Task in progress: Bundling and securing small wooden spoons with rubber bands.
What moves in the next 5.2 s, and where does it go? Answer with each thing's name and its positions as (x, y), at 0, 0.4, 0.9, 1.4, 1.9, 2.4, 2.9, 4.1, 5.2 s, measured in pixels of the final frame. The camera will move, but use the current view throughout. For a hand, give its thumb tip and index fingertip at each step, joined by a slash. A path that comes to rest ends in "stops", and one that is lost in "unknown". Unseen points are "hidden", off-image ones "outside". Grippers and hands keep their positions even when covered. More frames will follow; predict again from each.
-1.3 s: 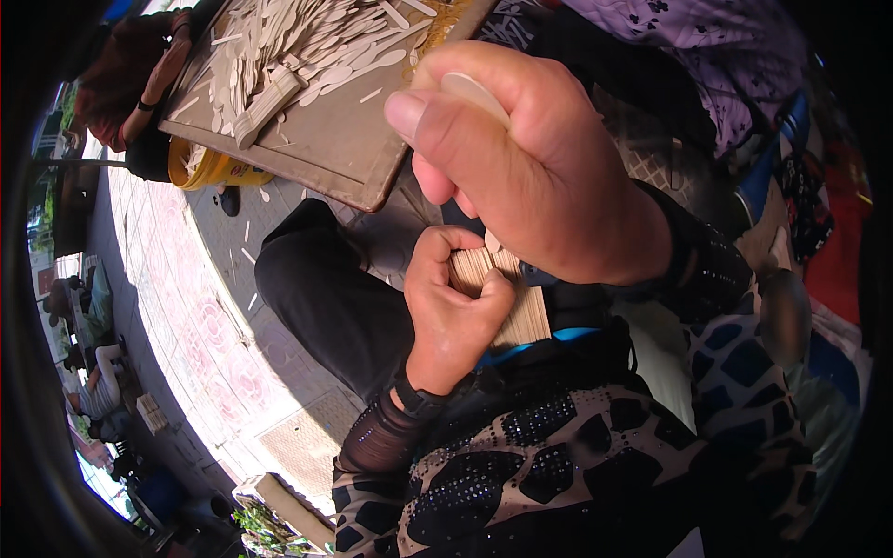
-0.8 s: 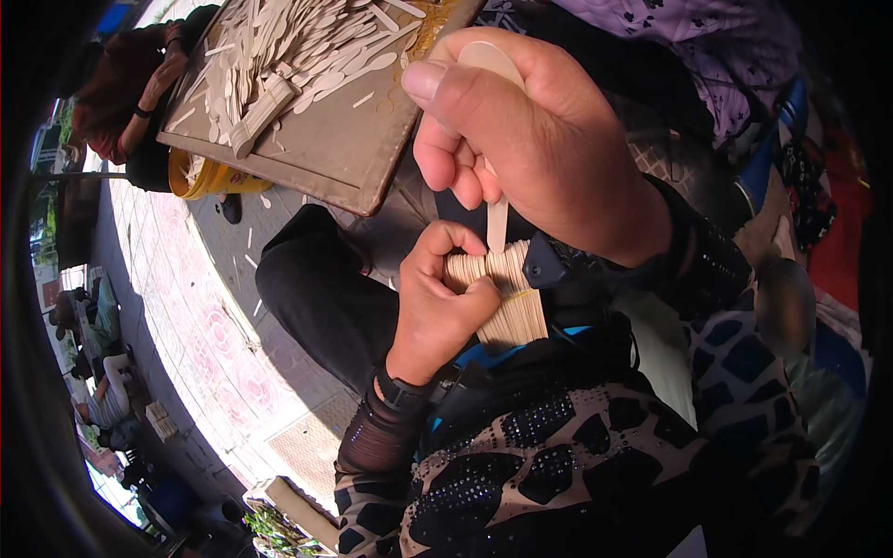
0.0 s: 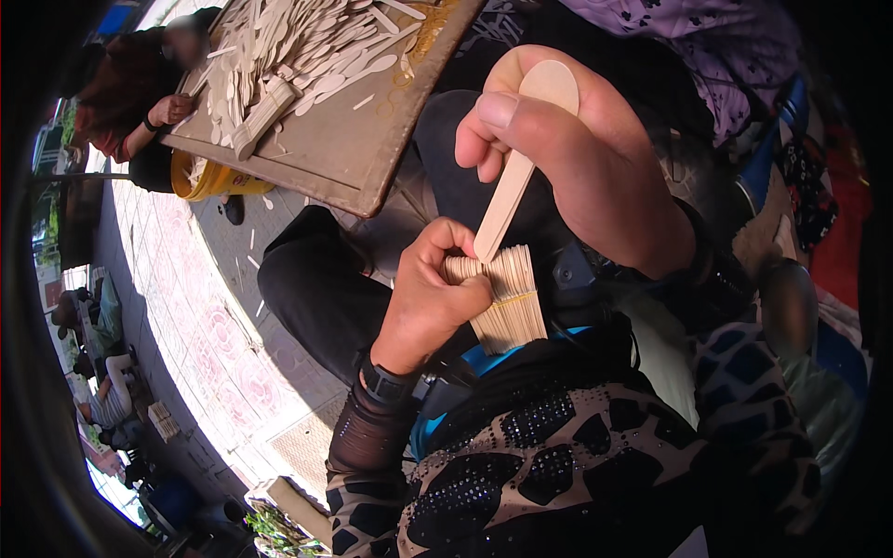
loose wooden spoons: (522, 162) (527, 163) (542, 168) (543, 176) (522, 224) (513, 247) (511, 253) (544, 180) (499, 196)
left hand: (487, 279)/(477, 255) (487, 279)/(479, 257) (488, 284)/(483, 254) (496, 288)/(491, 261) (493, 270)/(480, 246) (489, 277)/(484, 250) (490, 283)/(481, 256) (498, 295)/(492, 274) (504, 299)/(501, 271)
right hand: (492, 103)/(496, 129) (496, 111)/(507, 133) (497, 162)/(532, 142) (490, 178)/(532, 150) (508, 258)/(543, 228) (510, 274)/(535, 253) (505, 283)/(518, 262) (529, 105)/(533, 167) (416, 224)/(482, 229)

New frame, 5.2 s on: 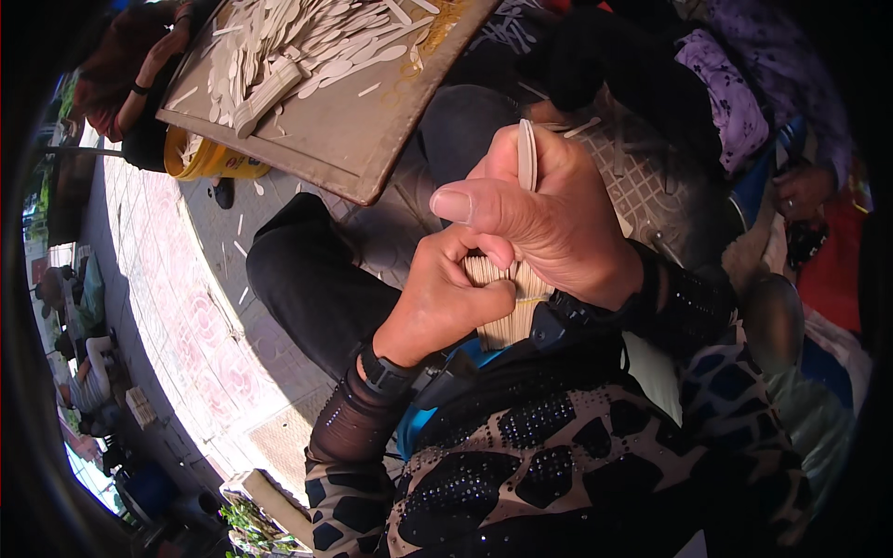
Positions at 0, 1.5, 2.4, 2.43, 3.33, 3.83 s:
rubber-banded bundle of wooden spoons: (519, 303) (497, 295) (357, 124) (353, 121) (320, 71) (342, 76)
left hand: (508, 290)/(507, 262) (509, 278)/(500, 249) (286, 136)/(302, 124) (287, 132)/(303, 124) (317, 108)/(311, 82) (348, 111)/(345, 96)
right hand: (441, 199)/(504, 211) (506, 317)/(469, 236) (383, 98)/(384, 98) (378, 96)/(379, 95) (286, 64)/(274, 61) (307, 61)/(300, 58)

